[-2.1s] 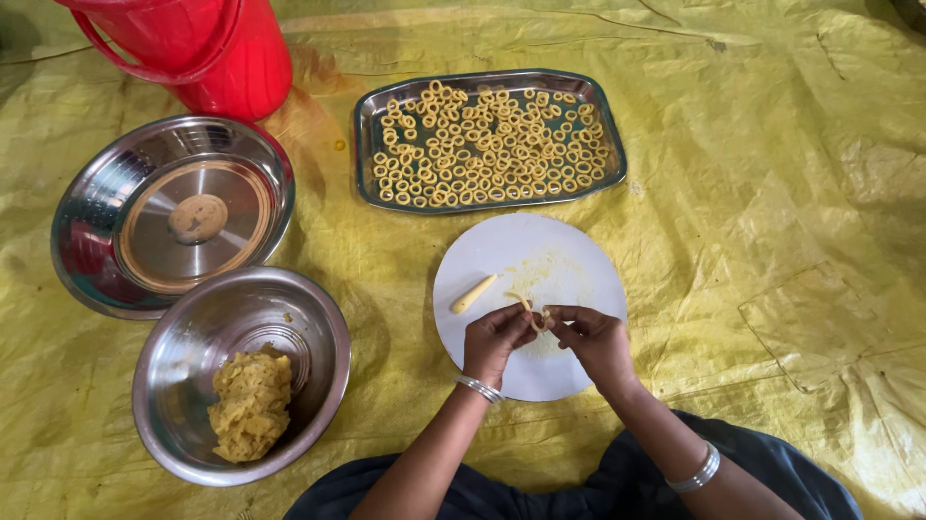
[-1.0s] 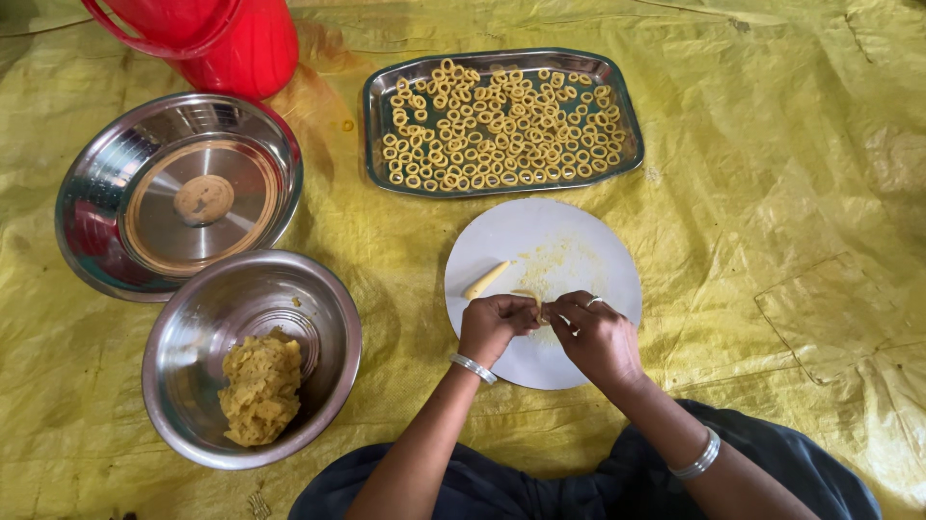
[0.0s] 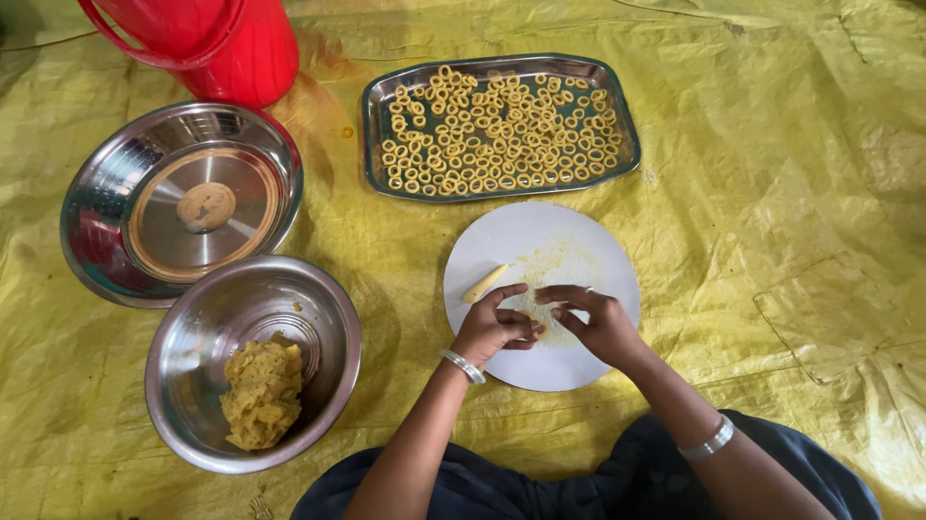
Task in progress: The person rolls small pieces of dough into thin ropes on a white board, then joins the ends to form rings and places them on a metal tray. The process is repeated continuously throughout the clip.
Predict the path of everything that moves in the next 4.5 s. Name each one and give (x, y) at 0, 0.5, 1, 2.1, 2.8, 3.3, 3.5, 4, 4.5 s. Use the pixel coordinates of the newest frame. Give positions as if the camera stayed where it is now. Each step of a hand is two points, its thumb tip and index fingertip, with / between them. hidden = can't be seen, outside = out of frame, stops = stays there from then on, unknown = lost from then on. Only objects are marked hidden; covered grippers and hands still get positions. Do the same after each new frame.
short yellow dough strand: (545, 317) (551, 322) (557, 327) (574, 298) (561, 300) stops
left hand: (534, 327)/(527, 291) (535, 318)/(535, 297) (537, 333)/(537, 304) (518, 278)/(518, 285) (549, 320)/(559, 320) (553, 300)/(551, 302) (556, 304)/(555, 308) (558, 299)/(553, 298) (559, 300)/(557, 304)
right hand: (553, 314)/(540, 296) (552, 330)/(535, 322) (561, 330)/(552, 319) (579, 304)/(570, 297) (576, 301)/(574, 288) (588, 308)/(577, 294) (589, 312)/(579, 299) (592, 301)/(592, 259) (582, 297)/(568, 280)

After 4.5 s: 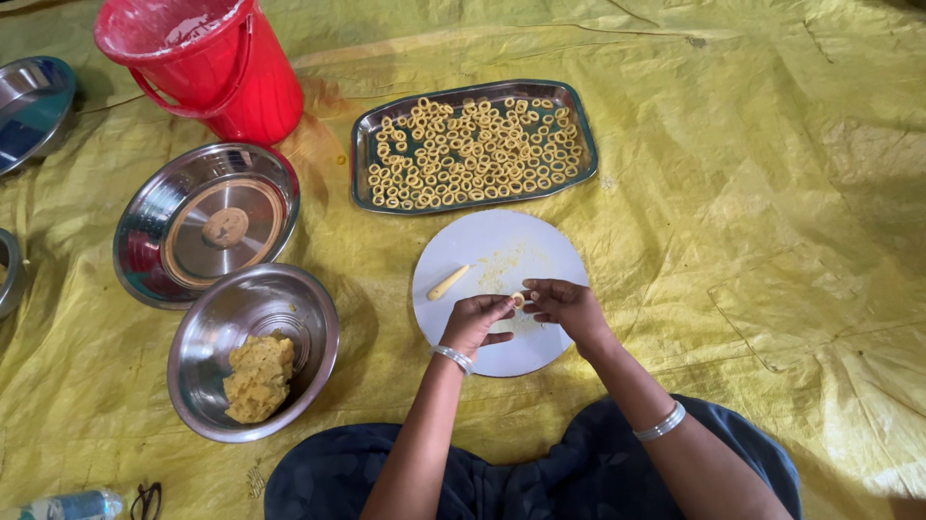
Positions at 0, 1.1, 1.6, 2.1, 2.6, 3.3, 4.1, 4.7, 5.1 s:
tapered yellow dough log: (447, 282) (450, 282) (489, 296) (473, 319) (451, 286) (444, 281) hidden hidden hidden
left hand: (511, 301)/(514, 305) (450, 303)/(437, 285) (493, 303)/(489, 293) (475, 321)/(473, 310) (454, 293)/(439, 257) (446, 286)/(428, 259) (457, 293)/(448, 260) stops
right hand: (538, 299)/(528, 284) (528, 264)/(542, 226) (516, 311)/(503, 276) (524, 306)/(506, 299) (491, 232)/(533, 198) (489, 222)/(519, 181) (495, 275)/(520, 234) (495, 307)/(521, 256) (503, 293)/(526, 246)

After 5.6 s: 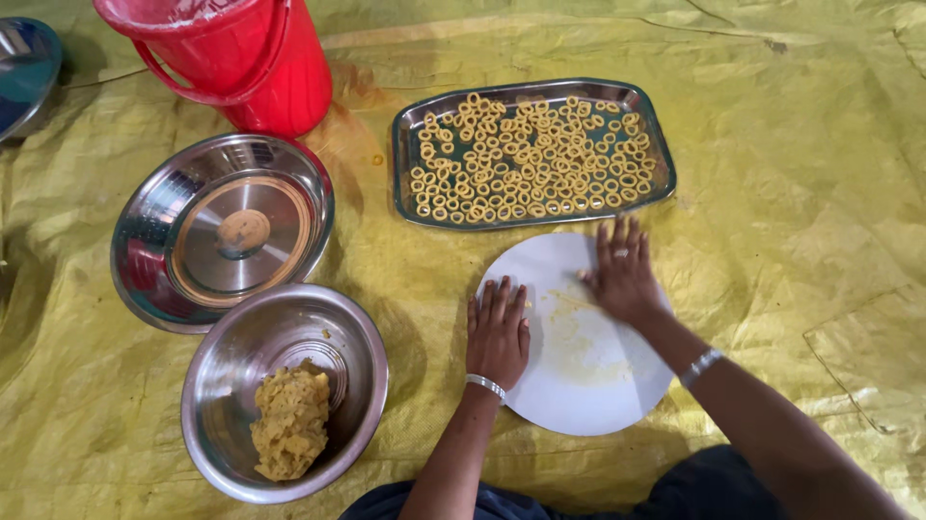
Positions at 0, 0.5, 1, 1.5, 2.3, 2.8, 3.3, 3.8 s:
long thin dough rope: hidden (577, 297) (567, 346) (552, 375) (572, 322) (603, 337) (604, 326) (583, 348)
left hand: (524, 320)/(520, 285) (527, 321)/(522, 286) (526, 318)/(527, 290) (522, 316)/(518, 285) (496, 304)/(478, 275) (480, 311)/(468, 276) (459, 317)/(456, 282) (453, 311)/(452, 281)
right hand: (578, 271)/(606, 223) (569, 255)/(600, 208) (576, 314)/(601, 261) (558, 380)/(580, 318) (555, 251)/(550, 239) (511, 359)/(515, 293) (509, 349)/(508, 286) (514, 311)/(545, 248)

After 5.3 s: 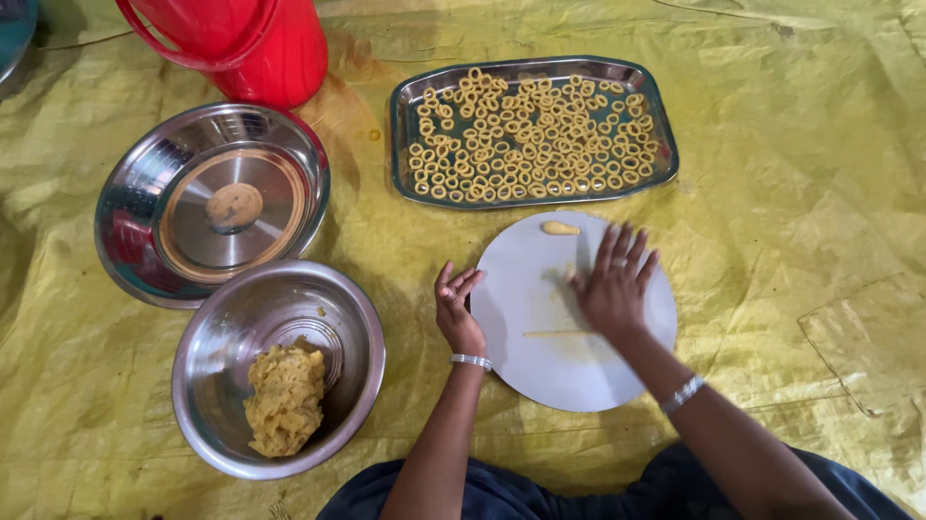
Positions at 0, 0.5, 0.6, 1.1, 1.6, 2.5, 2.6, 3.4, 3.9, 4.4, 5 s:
long thin dough rope: (567, 332) (569, 328) (570, 315) (569, 329) (564, 315) (591, 320) (593, 307) (555, 309) (595, 325) (554, 326) (567, 323)
left hand: (440, 289)/(450, 263) (441, 287)/(451, 261) (439, 287)/(449, 261) (438, 287)/(450, 261) (435, 286)/(446, 261) (438, 284)/(450, 259) (437, 286)/(449, 260) (521, 289)/(524, 322) (570, 329)/(574, 322) (559, 336)/(574, 343) (560, 324)/(567, 324)
right hand: (570, 272)/(618, 225) (582, 277)/(625, 226) (584, 258)/(628, 208) (593, 332)/(632, 275) (567, 356)/(592, 297) (502, 357)/(531, 298) (500, 328)/(530, 272) (569, 286)/(567, 274) (608, 323)/(602, 313) (584, 339)/(580, 319) (586, 332)/(584, 320)

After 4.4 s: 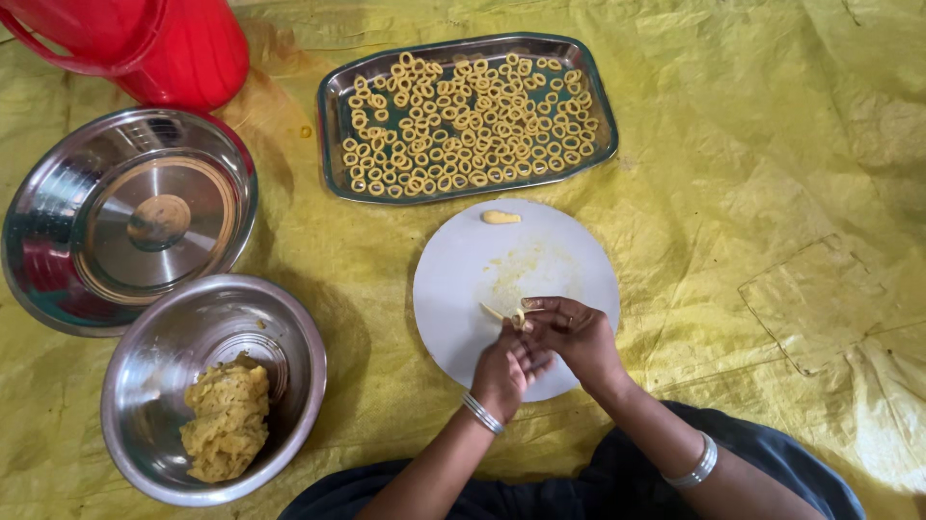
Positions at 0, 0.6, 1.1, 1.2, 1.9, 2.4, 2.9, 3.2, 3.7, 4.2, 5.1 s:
long thin dough rope: (506, 318) (517, 314) (517, 318) (510, 316) (510, 317) (524, 314) (524, 314) (524, 314) (524, 314) (536, 312) (502, 302)
small yellow dough ring: hidden hidden (537, 342) (539, 345) (531, 350) (526, 345) (521, 322) (529, 345) hidden hidden hidden
left hand: (514, 326)/(531, 332) (513, 314)/(522, 313) (528, 336)/(533, 345) (526, 338)/(535, 347) (525, 341)/(530, 351) (523, 338)/(527, 347) (523, 333)/(516, 328) (513, 310)/(505, 324) (490, 294)/(496, 339) (504, 305)/(531, 349) (509, 305)/(504, 286)
right hand: (537, 329)/(533, 309) (538, 322)/(536, 310) (542, 324)/(528, 307) (539, 330)/(521, 316) (544, 327)/(527, 325) (557, 312)/(544, 294) (544, 313)/(526, 321) (538, 320)/(529, 332) (551, 311)/(547, 295) (558, 317)/(561, 308) (544, 313)/(532, 311)

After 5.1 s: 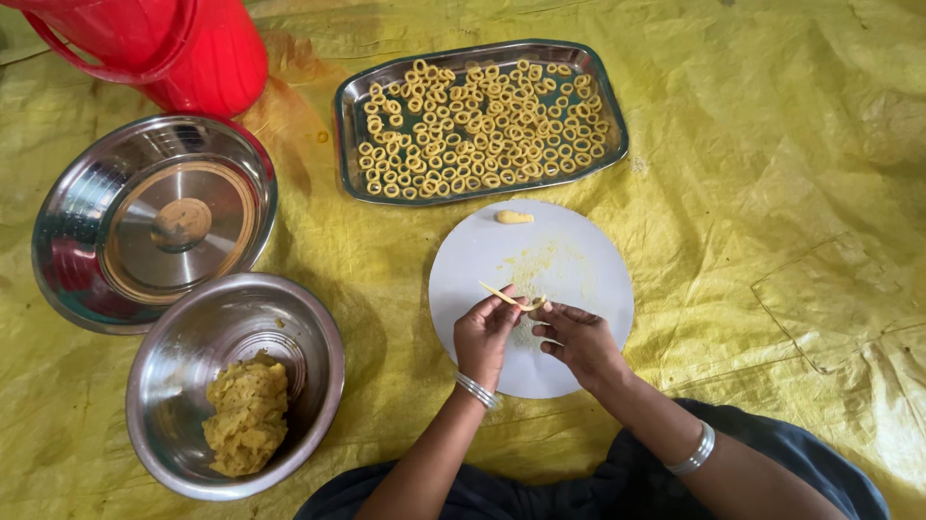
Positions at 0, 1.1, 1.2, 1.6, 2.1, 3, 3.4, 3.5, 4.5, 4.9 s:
long thin dough rope: (512, 300) (526, 328) (525, 328) (531, 334) (531, 328) (548, 327) (567, 327) (571, 327) (609, 326) (618, 322)
small yellow dough ring: hidden (527, 338) (527, 336) (538, 351) (532, 340) (535, 348) (531, 348) (533, 347) (520, 300) hidden
left hand: (518, 305)/(513, 286) (523, 324)/(525, 334) (524, 326)/(525, 336) (530, 338)/(539, 343) (522, 324)/(529, 335) (529, 331)/(538, 341) (523, 332)/(528, 343) (527, 332)/(530, 341) (529, 281)/(528, 281) (513, 203)/(508, 195)
right hand: (552, 313)/(541, 311) (539, 328)/(533, 323) (543, 326)/(529, 312) (543, 339)/(518, 326) (539, 334)/(534, 319) (545, 331)/(531, 315) (539, 334)/(529, 330) (545, 329)/(539, 326) (613, 291)/(583, 312) (611, 291)/(582, 308)

